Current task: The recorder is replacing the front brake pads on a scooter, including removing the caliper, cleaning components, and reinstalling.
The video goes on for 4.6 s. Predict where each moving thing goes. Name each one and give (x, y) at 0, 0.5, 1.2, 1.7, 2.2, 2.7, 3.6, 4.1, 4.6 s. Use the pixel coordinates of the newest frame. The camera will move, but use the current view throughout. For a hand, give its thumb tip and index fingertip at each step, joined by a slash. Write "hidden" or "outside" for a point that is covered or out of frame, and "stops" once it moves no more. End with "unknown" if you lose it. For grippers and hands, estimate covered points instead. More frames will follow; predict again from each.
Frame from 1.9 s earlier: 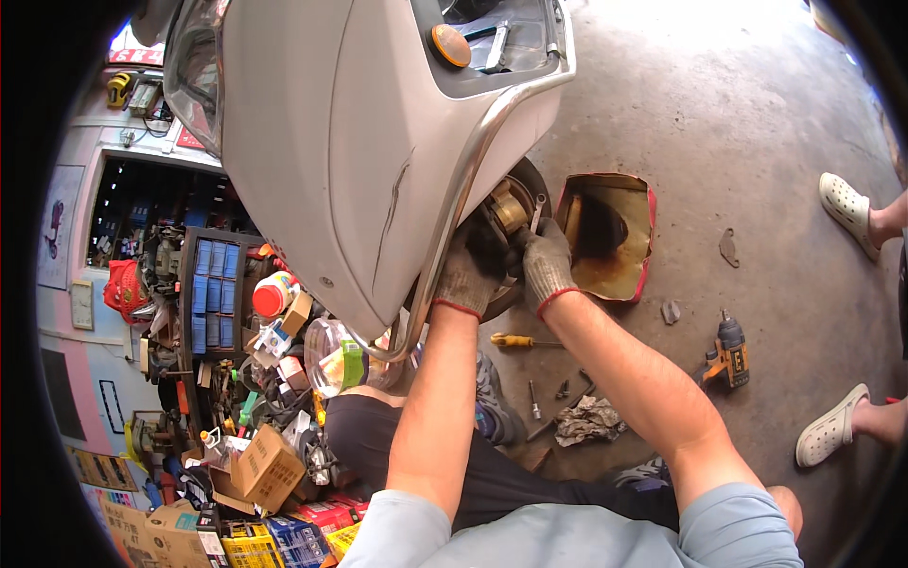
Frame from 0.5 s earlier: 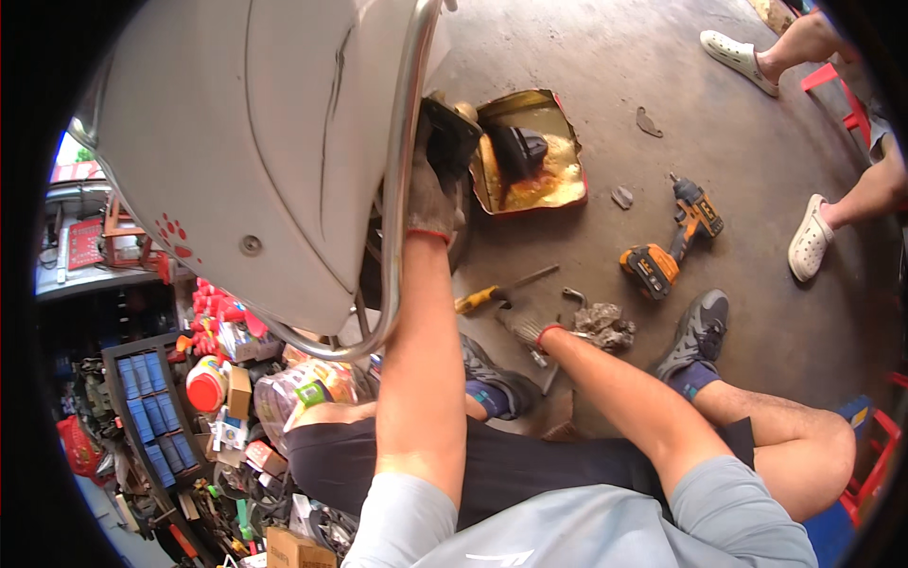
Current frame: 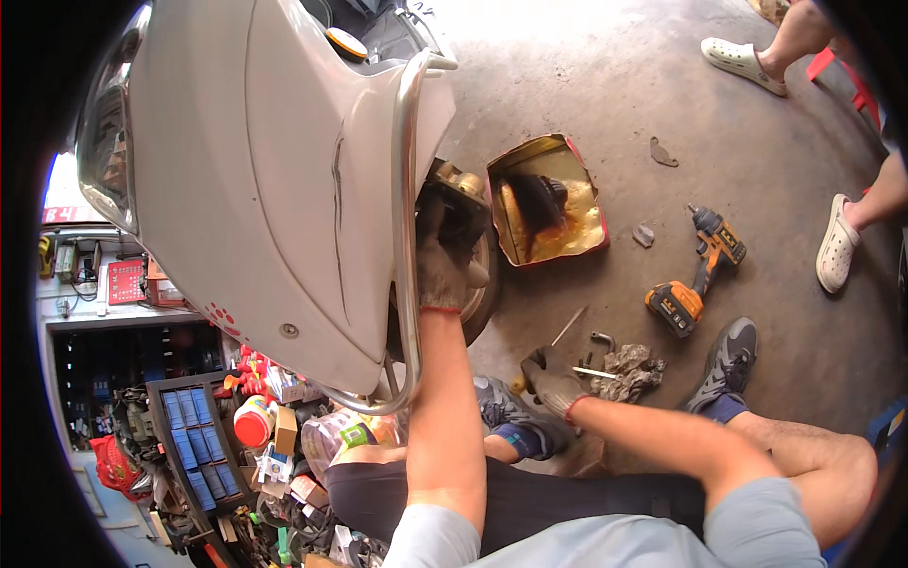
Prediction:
yellow-handled screwdriver: (546, 351) (593, 239) (580, 214) (571, 210) (568, 207) (564, 215) (559, 225) (580, 222) (581, 230)
left hand: (427, 200)/(441, 179) (431, 208)/(438, 183) (426, 215)/(435, 192) (431, 212)/(441, 193) (439, 210)/(441, 197) (456, 207)/(449, 206) (436, 199)/(437, 183) (469, 191)/(456, 182) (478, 194)/(459, 182)
right hand: (526, 365)/(529, 364) (657, 278)/(618, 227) (646, 254)/(600, 213) (650, 243)/(592, 221) (625, 253)/(576, 204) (631, 253)/(582, 222) (622, 267)/(574, 230) (617, 247)/(592, 231) (615, 252)/(593, 234)

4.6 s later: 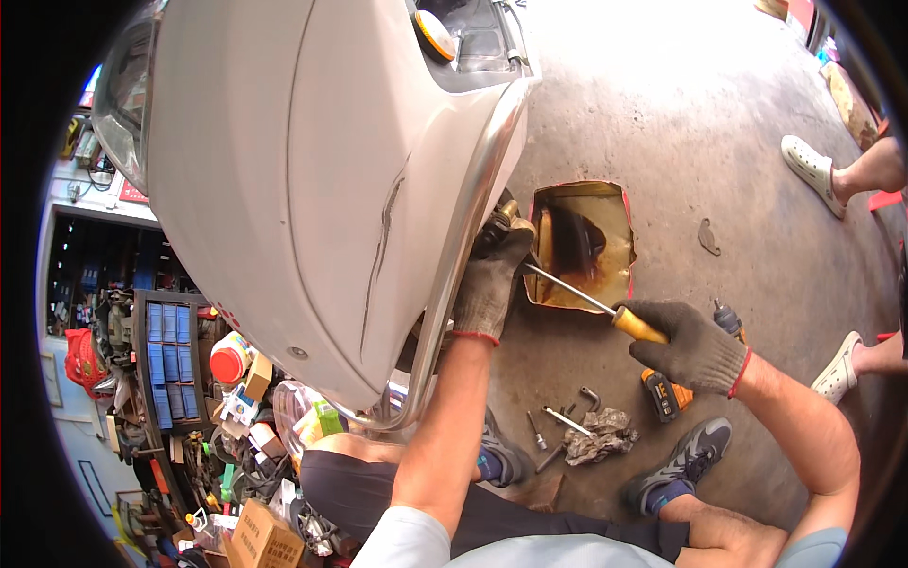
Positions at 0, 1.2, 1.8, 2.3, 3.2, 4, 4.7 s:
yellow-handled screwdriver: (617, 315) (618, 318) (591, 296) (579, 308) (585, 311) (572, 308) (573, 306)
left hand: (527, 235)/(511, 212) (536, 243)/(516, 222) (512, 230)/(501, 211) (509, 225)/(496, 207) (496, 225)/(492, 205) (508, 222)/(490, 207) (499, 224)/(484, 206)
right hand: (640, 348)/(625, 317) (636, 350)/(624, 310) (628, 332)/(614, 313) (633, 346)/(625, 321) (626, 343)/(620, 347) (617, 358)/(611, 351) (611, 357)/(624, 364)

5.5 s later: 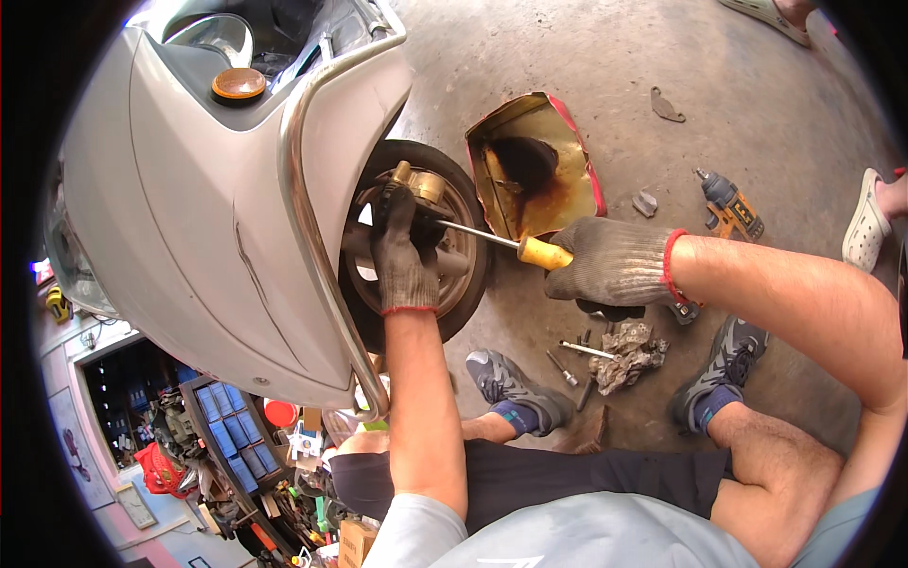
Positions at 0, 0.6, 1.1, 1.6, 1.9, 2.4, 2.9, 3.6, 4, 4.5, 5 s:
yellow-handled screwdriver: (521, 247) (522, 253) (531, 248) (555, 253) (590, 242) (602, 304) (628, 281) stops
small silver wrench: (589, 351) (589, 351) (589, 351) (589, 351) (589, 351) (589, 351) (584, 348) (426, 164) (416, 158) (412, 156) hidden
left hand: (407, 191)/(398, 177) (406, 191)/(396, 177) (414, 189)/(400, 173) (449, 193)/(426, 176) (434, 189)/(422, 182) (446, 181)/(421, 173) (455, 185)/(433, 175) (442, 214)/(414, 194) (434, 224)/(407, 192) stops
right hand: (558, 291)/(576, 299) (560, 289)/(566, 285) (554, 286)/(564, 272) (564, 290)/(583, 269) (602, 275)/(601, 256) (625, 317)/(621, 307) (601, 354)/(603, 342) (464, 149)/(429, 148) (448, 162)/(410, 165) (441, 161)/(409, 162) (437, 155)/(412, 168)

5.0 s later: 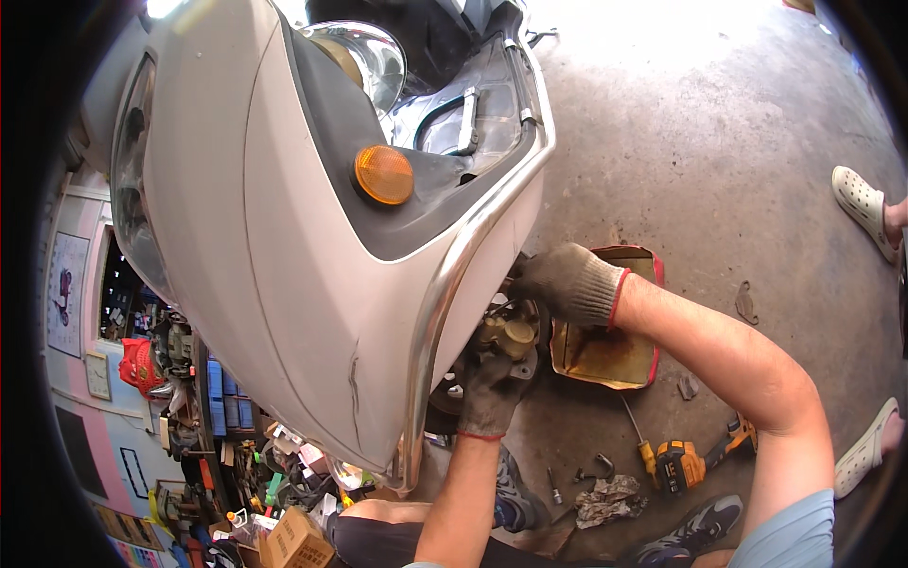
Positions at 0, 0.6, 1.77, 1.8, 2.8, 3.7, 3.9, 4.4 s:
left hand: (508, 363)/(498, 313) (521, 338)/(508, 313) (507, 356)/(492, 313) (507, 356)/(492, 313) (521, 334)/(496, 306) (507, 354)/(498, 318) (504, 356)/(498, 315) (501, 358)/(500, 317)
right hand: (538, 293)/(511, 292) (520, 311)/(524, 300) (540, 298)/(522, 295) (540, 298)/(521, 295) (514, 312)/(529, 293) (543, 291)/(542, 281) (538, 291)/(530, 286) (533, 293)/(518, 293)

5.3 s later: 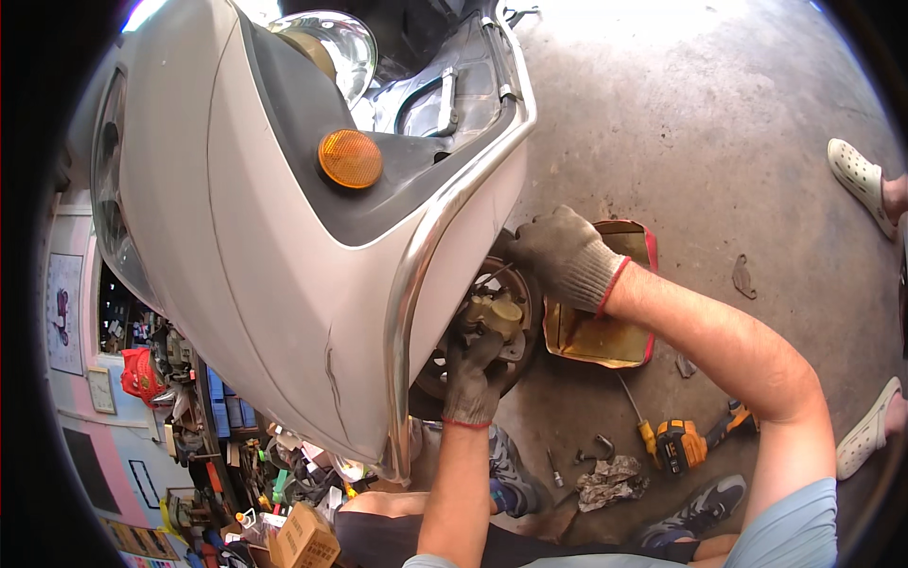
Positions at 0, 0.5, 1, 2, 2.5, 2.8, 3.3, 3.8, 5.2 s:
brass-colored brake caliper: (494, 315) (496, 316) (501, 306) (510, 292) (522, 292) (537, 298) (548, 295) (548, 280) (564, 257)
left hand: (501, 334)/(488, 300) (492, 338)/(489, 298) (512, 332)/(498, 300) (527, 297)/(507, 273) (539, 296)/(521, 271) (552, 286)/(538, 263) (555, 275)/(533, 249) (541, 267)/(524, 246) (571, 255)/(552, 232)
right hand: (525, 261)/(526, 257) (526, 270)/(510, 265) (506, 267)/(516, 263) (533, 251)/(533, 246) (537, 260)/(546, 248) (536, 245)/(552, 231) (539, 252)/(557, 232) (558, 253)/(558, 241) (551, 253)/(566, 236)

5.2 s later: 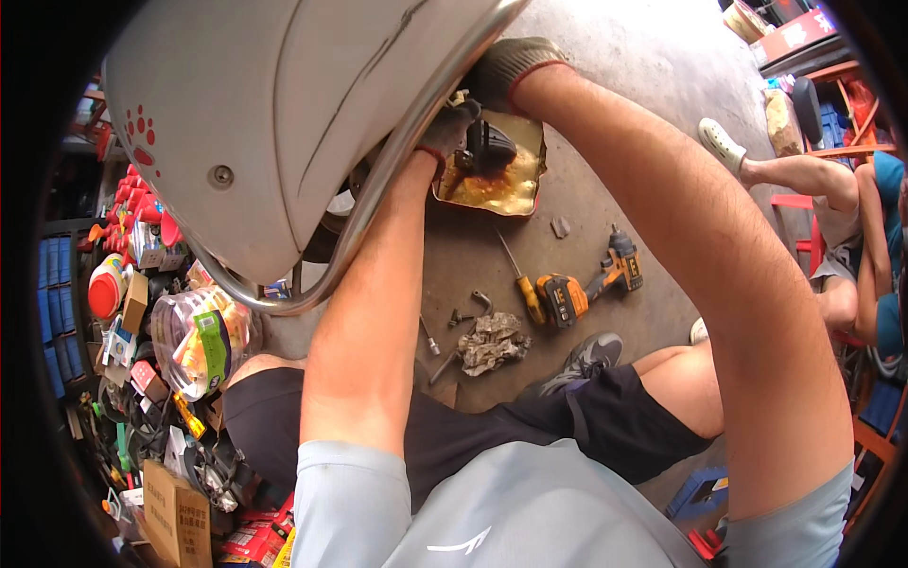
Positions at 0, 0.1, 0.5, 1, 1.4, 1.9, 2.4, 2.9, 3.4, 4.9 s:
small silver wrench: hidden hidden hidden hidden (557, 192) (559, 224) stops
crumpled dirty rag: (491, 344) (491, 344) (491, 344) (491, 344) (491, 344) (491, 344) (480, 354) (502, 160) (472, 143) (467, 128)
brass-colored brake caliper: (460, 111) (439, 117) (425, 118) (425, 121) (430, 109) (429, 108) (437, 112) (425, 113) (427, 122) (422, 123)
left hand: (473, 107)/(450, 90) (447, 109)/(425, 84) (432, 124)/(414, 98) (447, 125)/(414, 105) (462, 113)/(435, 110) (458, 118)/(439, 110) (469, 118)/(439, 104) (461, 121)/(425, 99) (455, 131)/(432, 108) (443, 128)/(421, 106)
right hand: (476, 89)/(484, 84) (455, 90)/(462, 83) (448, 91)/(436, 85) (506, 99)/(500, 99) (557, 212)/(555, 214) (564, 240)/(555, 237) (493, 354)/(472, 347) (507, 138)/(495, 141) (422, 95)/(422, 88) (438, 64)/(430, 71)

